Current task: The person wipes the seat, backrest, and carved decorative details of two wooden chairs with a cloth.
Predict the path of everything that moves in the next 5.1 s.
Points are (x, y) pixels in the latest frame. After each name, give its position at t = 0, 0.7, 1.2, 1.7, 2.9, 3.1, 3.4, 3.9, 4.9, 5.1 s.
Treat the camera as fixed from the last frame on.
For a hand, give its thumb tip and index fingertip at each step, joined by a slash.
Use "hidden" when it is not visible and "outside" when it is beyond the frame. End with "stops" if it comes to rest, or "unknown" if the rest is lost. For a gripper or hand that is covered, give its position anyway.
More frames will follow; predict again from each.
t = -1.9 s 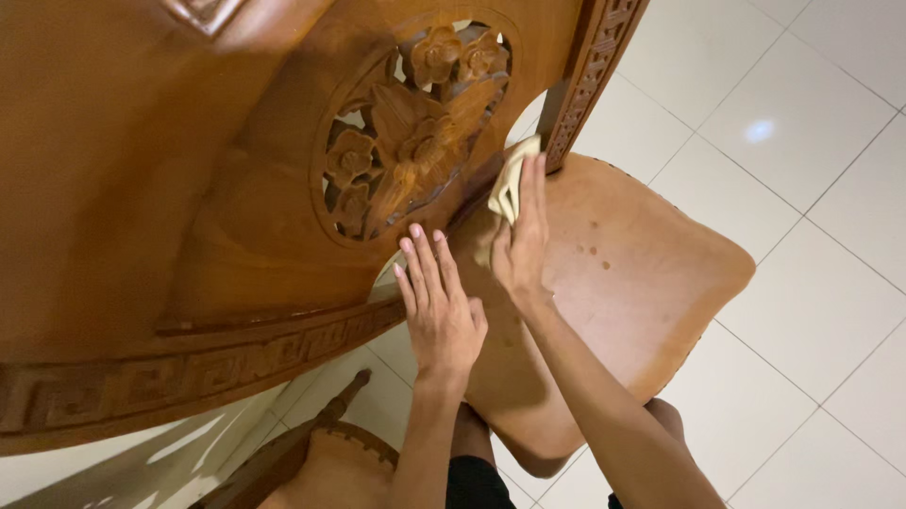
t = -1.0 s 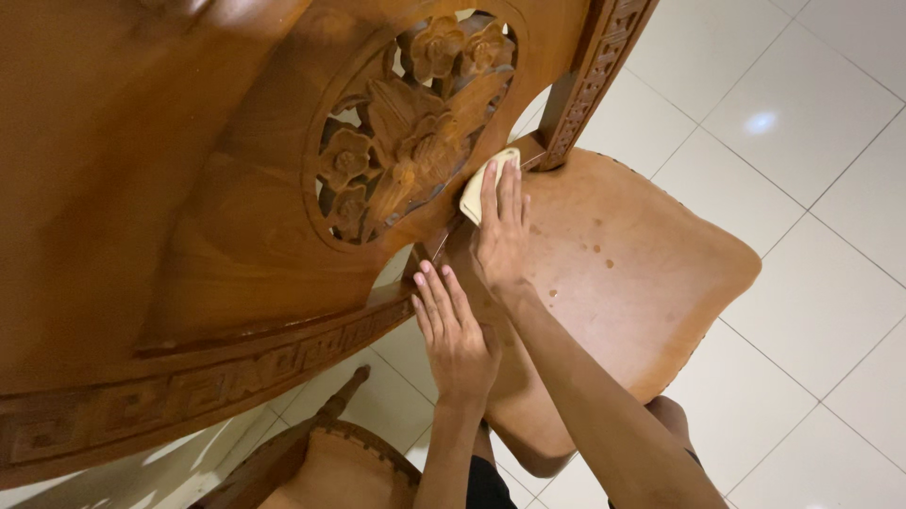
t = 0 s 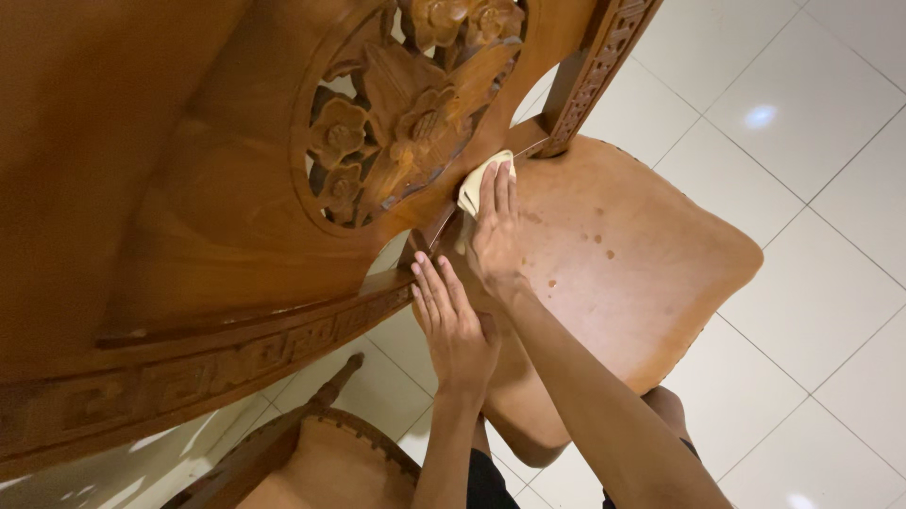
folded pale yellow cloth: (486, 182) (497, 179) (475, 195) (463, 247) (451, 218) (457, 227) (458, 226) (459, 211) (433, 238) (436, 248)
left hand: (476, 312)/(436, 258) (472, 306)/(427, 256) (470, 313)/(428, 262) (479, 314)/(433, 264) (466, 321)/(432, 275) (475, 318)/(427, 274) (459, 328)/(427, 276) (462, 332)/(428, 280) (457, 337)/(432, 293) (467, 329)/(430, 296)
right hand: (487, 217)/(494, 162) (512, 218)/(515, 160) (485, 233)/(483, 178) (485, 276)/(463, 232) (446, 260)/(455, 199) (445, 265)/(454, 210) (470, 269)/(459, 207) (468, 254)/(466, 193) (440, 277)/(438, 219) (447, 283)/(437, 228)

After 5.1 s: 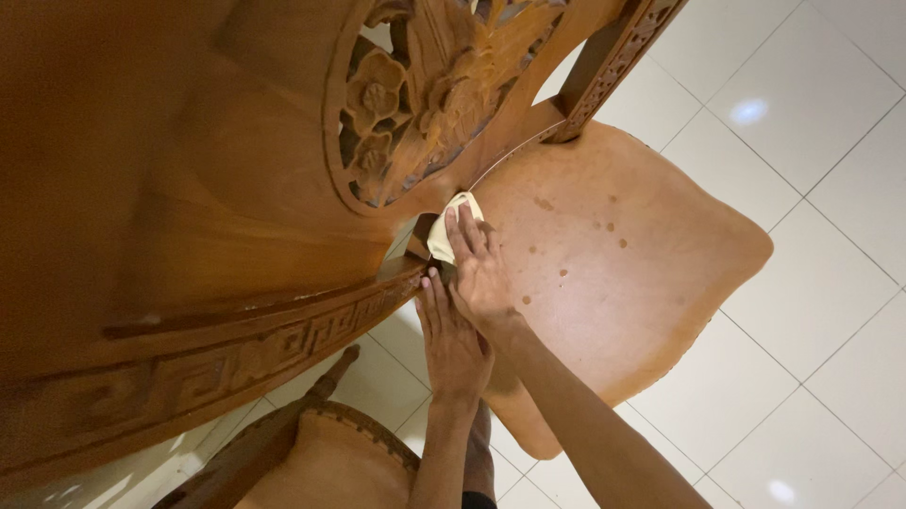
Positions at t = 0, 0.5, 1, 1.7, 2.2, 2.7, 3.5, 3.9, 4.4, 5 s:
folded pale yellow cloth: (453, 228) (453, 239) (446, 290) (67, 309) (110, 320) (347, 330) (263, 275) (367, 260) (329, 275) (352, 259)
left hand: (484, 313)/(447, 277) (470, 334)/(436, 285) (444, 368)/(402, 315) (283, 395)/(113, 380) (267, 363)/(103, 327) (336, 378)/(223, 310) (374, 375)/(253, 296) (355, 374)/(255, 297) (356, 376)/(250, 290) (306, 410)/(221, 278)
right hand: (463, 266)/(455, 207) (471, 271)/(454, 215) (466, 326)/(451, 247) (191, 381)/outside (203, 377)/outside (391, 375)/(326, 306) (292, 319)/(201, 253) (368, 321)/(388, 208) (363, 321)/(325, 239) (376, 289)/(354, 203)

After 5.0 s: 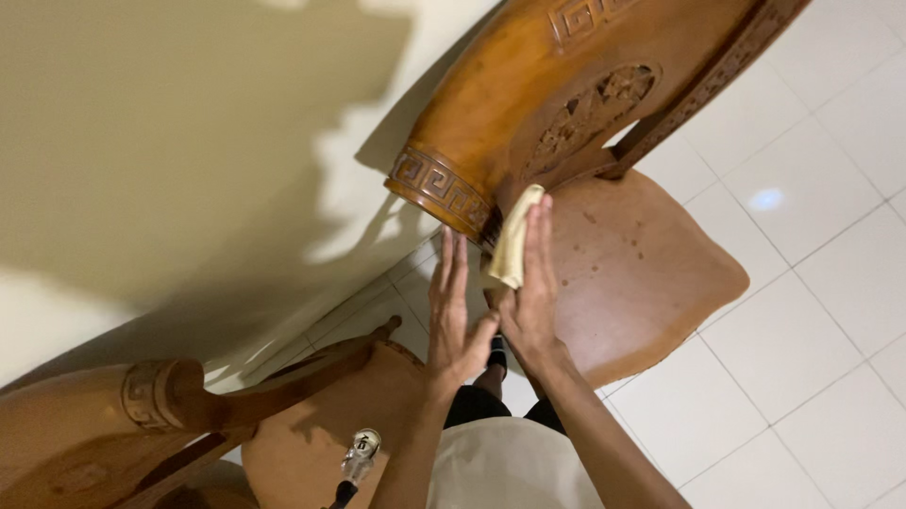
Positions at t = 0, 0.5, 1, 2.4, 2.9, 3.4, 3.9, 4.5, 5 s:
folded pale yellow cloth: (514, 238) (493, 242) (499, 266) (501, 262) (482, 250) (475, 281) (478, 249) (476, 270) (499, 262)
left hand: (499, 302)/(453, 232) (499, 312)/(458, 233) (513, 297)/(458, 233) (490, 297)/(455, 242) (485, 298)/(446, 253) (485, 305)/(452, 256) (478, 294)/(448, 254) stops
right hand: (514, 259)/(535, 207) (491, 268)/(492, 222) (494, 288)/(506, 243) (507, 292)/(514, 241) (468, 285)/(490, 230) (475, 306)/(490, 261) (476, 264)/(493, 229) (471, 298)/(486, 249) (500, 284)/(507, 243)

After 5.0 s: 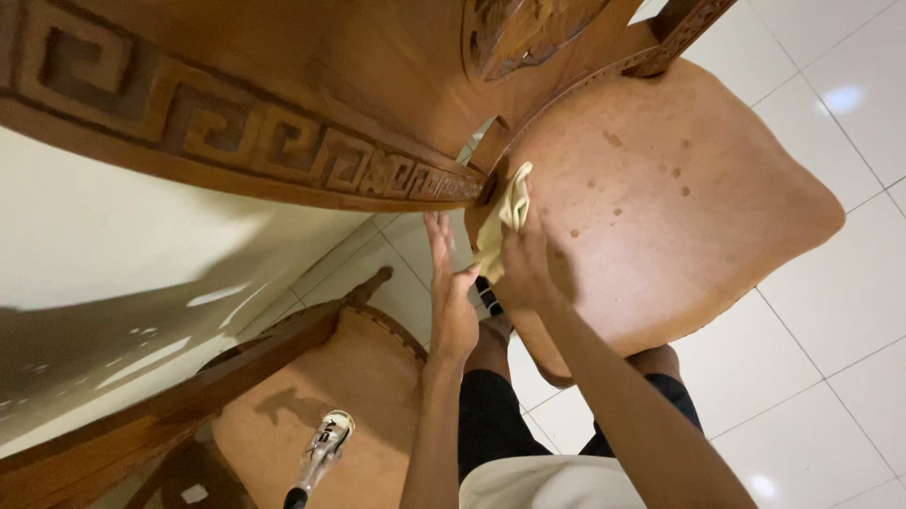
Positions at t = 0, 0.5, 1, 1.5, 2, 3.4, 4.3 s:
folded pale yellow cloth: (507, 215) (490, 213) (573, 224) (639, 142) (594, 175) (562, 141) (641, 142)
left hand: (473, 271)/(426, 212) (470, 272)/(425, 216) (504, 296)/(488, 253) (532, 282)/(513, 256) (542, 286)/(520, 261) (539, 284)/(513, 254) (539, 291)/(511, 261)
right hand: (509, 244)/(515, 190) (492, 225)/(483, 220) (576, 228)/(570, 209) (624, 159)/(609, 106) (559, 196)/(552, 151) (570, 152)/(596, 101) (662, 171)/(643, 124)

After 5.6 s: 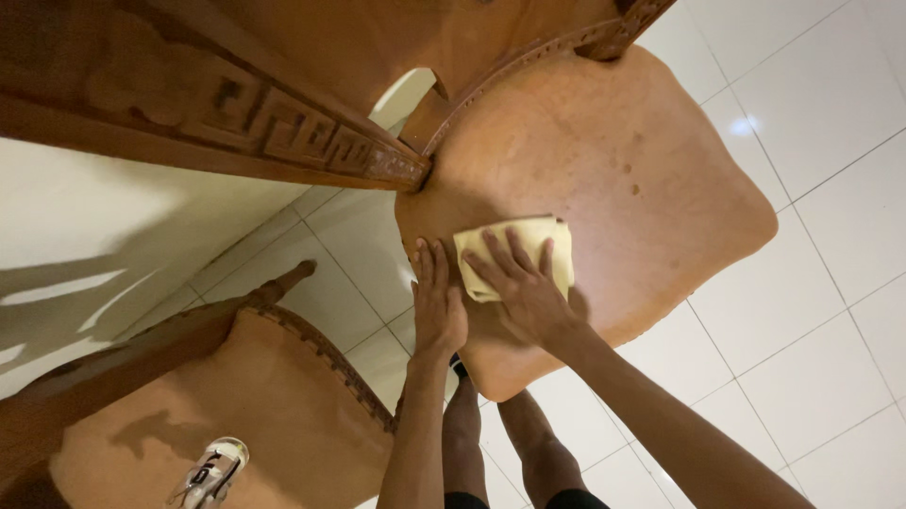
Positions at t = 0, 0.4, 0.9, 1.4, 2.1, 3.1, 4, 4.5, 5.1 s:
folded pale yellow cloth: (514, 257) (506, 199) (497, 193) (480, 275) (499, 156) (458, 257) (433, 221) (455, 263) (436, 211)
left hand: (451, 279)/(435, 242) (449, 287)/(430, 243) (461, 315)/(442, 275) (452, 315)/(431, 281) (459, 328)/(438, 289) (469, 328)/(441, 288) (466, 325)/(437, 287) (472, 342)/(435, 301) (490, 360)/(455, 319)
right hand: (507, 298)/(470, 252) (524, 239)/(482, 181) (486, 218)/(446, 175) (469, 308)/(439, 259) (504, 176)/(456, 136) (455, 289)/(416, 254) (428, 275)/(402, 236) (467, 291)/(424, 276) (448, 242)/(401, 208)

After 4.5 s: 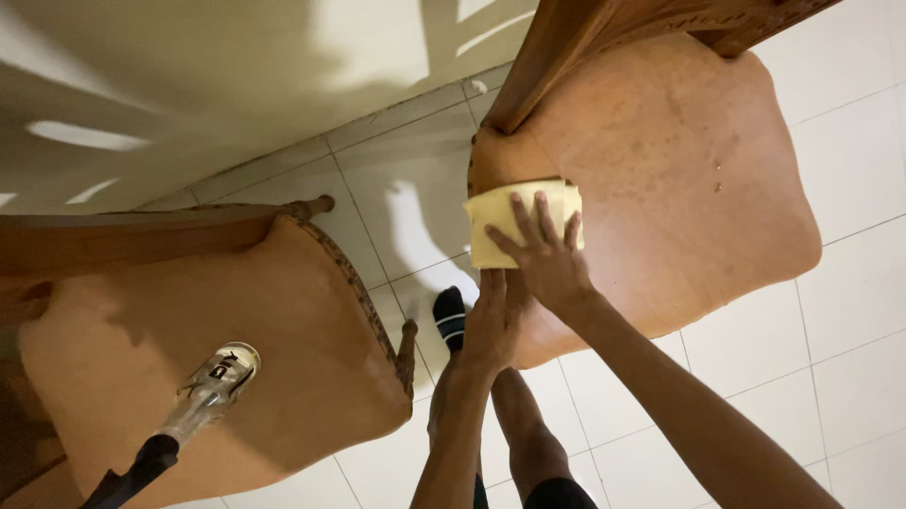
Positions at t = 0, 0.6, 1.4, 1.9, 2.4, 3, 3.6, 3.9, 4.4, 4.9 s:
folded pale yellow cloth: (524, 222) (527, 161) (525, 235) (534, 295) (538, 216) (536, 301) (633, 272) (639, 197) (600, 287) (621, 318)
left hand: (519, 307)/(493, 254) (526, 330)/(502, 279) (523, 340)/(499, 287) (522, 355)/(506, 320) (522, 367)/(496, 318) (517, 383)/(483, 341) (542, 375)/(513, 331) (544, 371)/(519, 320) (547, 374)/(526, 323) (551, 370)/(534, 319)
right hand: (525, 254)/(487, 226) (526, 198)/(493, 146) (505, 281)/(490, 237) (539, 329)/(507, 285) (538, 248)/(506, 201) (509, 345)/(500, 307) (654, 317)/(642, 265) (636, 235)/(632, 181) (591, 322)/(574, 278) (636, 361)/(620, 316)

